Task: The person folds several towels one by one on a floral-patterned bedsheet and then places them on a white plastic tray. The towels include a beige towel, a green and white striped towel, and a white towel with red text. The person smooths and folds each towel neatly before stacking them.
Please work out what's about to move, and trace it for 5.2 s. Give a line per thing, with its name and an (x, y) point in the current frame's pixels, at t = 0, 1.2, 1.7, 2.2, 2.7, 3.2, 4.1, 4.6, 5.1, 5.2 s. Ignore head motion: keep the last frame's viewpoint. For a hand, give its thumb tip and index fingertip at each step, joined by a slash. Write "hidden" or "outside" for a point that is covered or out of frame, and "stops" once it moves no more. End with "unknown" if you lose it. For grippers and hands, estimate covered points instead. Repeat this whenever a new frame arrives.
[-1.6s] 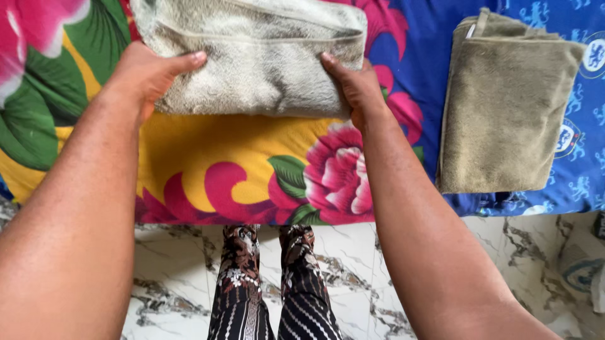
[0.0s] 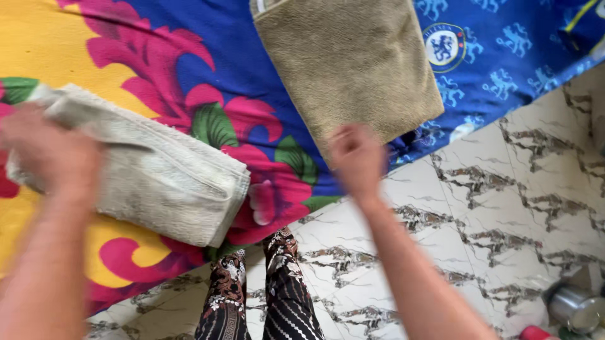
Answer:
light grey-beige towel: (142, 168) (142, 168) (142, 168) (142, 168) (142, 168) (142, 168) (119, 170) (231, 158) (275, 33) (283, 21)
olive-brown towel: (348, 68) (281, 99) (293, 61) (279, 40) (285, 44) stops
left hand: (119, 125)/(78, 106) (247, 148)/(223, 142) (207, 47)/(218, 56) (219, 13)/(216, 5) (271, 3)/outside (273, 20)/outside (76, 162)/(73, 146) (147, 192)/(152, 146) (196, 35)/(148, 10) (238, 30)/outside
right hand: (340, 138)/(342, 138) (341, 139)/(344, 128) (356, 65)/(367, 30) outside outside (286, 32)/outside (189, 212)/(208, 193) (321, 190)/(330, 151) (365, 31)/(397, 2) (340, 19)/outside

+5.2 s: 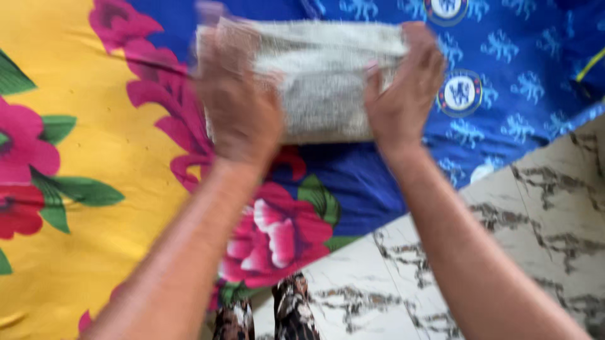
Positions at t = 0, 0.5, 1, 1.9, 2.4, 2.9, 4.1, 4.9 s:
light grey-beige towel: (317, 80) (317, 80) (304, 78) (383, 83) (373, 83) stops
left hand: (271, 84)/(241, 45) (317, 76)/(298, 31) (292, 102)/(290, 102) (372, 87)/(345, 60) (390, 116)/(379, 65) (350, 159)/(349, 118) outside outside
right hand: (368, 74)/(397, 42) (318, 51)/(323, 26) (275, 55)/(300, 31) (381, 71)/(401, 45) (399, 108)/(412, 76) (367, 145)/(376, 102) unknown

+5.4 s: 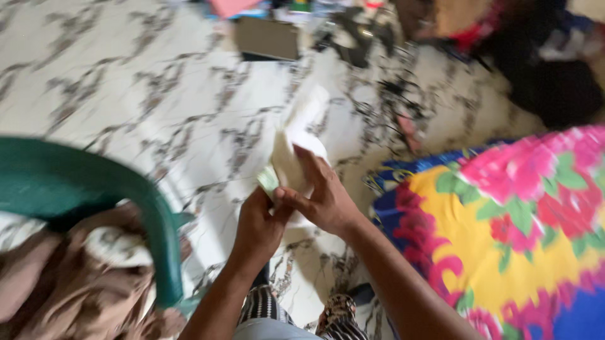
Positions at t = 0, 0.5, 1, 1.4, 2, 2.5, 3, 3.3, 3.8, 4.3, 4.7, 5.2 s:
green and white striped towel: (269, 179) (525, 269) outside outside outside (492, 246) (476, 245) (491, 244) (603, 233) (533, 245) (502, 246) (492, 244)
white towel with red text: (301, 137) (481, 285) outside (572, 323) stops
left hand: (290, 194)/(289, 190) (499, 252)/(491, 268) outside outside (601, 215)/outside (465, 235)/(474, 222) (484, 221)/(482, 213) (504, 213)/(504, 211) (573, 207)/(571, 205) (492, 235)/(492, 234) (472, 226)/(469, 217) (529, 214)/(522, 209)
right hand: (278, 191)/(292, 150) (534, 286)/(522, 275) outside outside outside (485, 281)/(498, 279) (510, 258)/(506, 262) (538, 263)/(529, 262) outside (515, 291)/(509, 288) (504, 280)/(502, 284) (551, 247)/(539, 245)

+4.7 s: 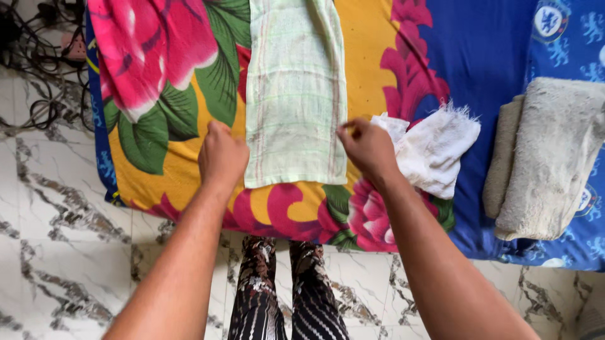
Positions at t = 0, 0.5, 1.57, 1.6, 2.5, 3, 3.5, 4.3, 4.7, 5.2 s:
green and white striped towel: (296, 93) (296, 82) (296, 75) (297, 76) (294, 84) (293, 72) (293, 72) (290, 111) (289, 114) (289, 82)
left hand: (240, 140)/(226, 131) outside (271, 142)/(251, 138) (269, 143)/(253, 141) (235, 68)/(243, 70) (297, 87)/(290, 52) (265, 54)/(221, 24) (241, 154)/(234, 152) (234, 129)/(231, 123) (231, 58)/(221, 59)
right hand: (340, 133)/(347, 129) outside (338, 138)/(349, 139) (339, 139)/(348, 141) (368, 67)/(357, 68) (306, 82)/(313, 52) (341, 46)/(365, 27) (341, 148)/(349, 139) (360, 121)/(352, 120) (353, 65)/(355, 59)

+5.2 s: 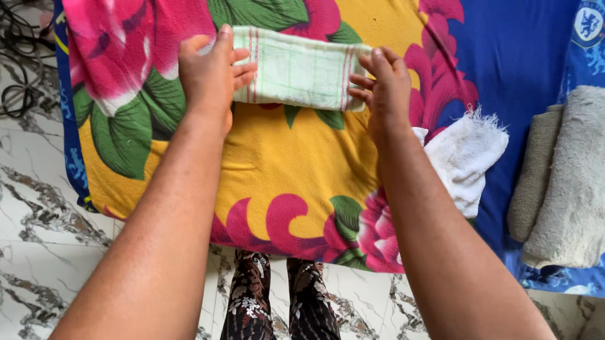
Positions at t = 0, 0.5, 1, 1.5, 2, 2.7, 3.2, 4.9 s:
green and white striped towel: (298, 69) (291, 69) (304, 78) (303, 133) outside (566, 172) (477, 177) (477, 177)
white towel with red text: (463, 159) (463, 159) (463, 159) (463, 159) (490, 163) (391, 165) (391, 161) (379, 37)
left hand: (227, 33)/(213, 35) (284, 90)/(268, 45) (266, 70)/(233, 58) (250, 111)/(243, 109) (459, 176)/(418, 146) (351, 187)/(338, 170) (333, 142)/(331, 140) (124, 73)/(157, 66)
right hand: (376, 51)/(376, 46) (307, 79)/(324, 42) (343, 78)/(358, 83) (353, 161)/(350, 151) outside (591, 222)/(583, 202) (403, 213)/(413, 207) (520, 93)/(530, 75)

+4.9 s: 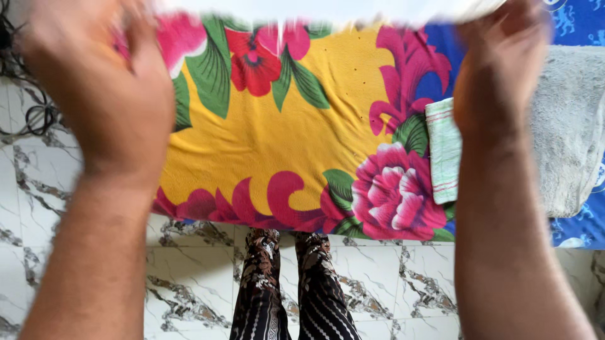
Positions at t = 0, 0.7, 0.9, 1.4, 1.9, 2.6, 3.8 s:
white towel with red text: (312, 9) (254, 102) (254, 102) (269, 79) (260, 75) stops
left hand: (134, 52)/(155, 45) (245, 100)/(215, 63) (186, 75)/(122, 58) (173, 11)/(159, 3) (186, 107)/(191, 102) (174, 103)/(183, 77) outside/(135, 1)
right hand: (442, 45)/(448, 30) (283, 99)/(288, 67) (322, 74)/(347, 45) (366, 26)/(377, 27) (342, 121)/(341, 125) (348, 118)/(345, 125) (358, 41)/(374, 26)

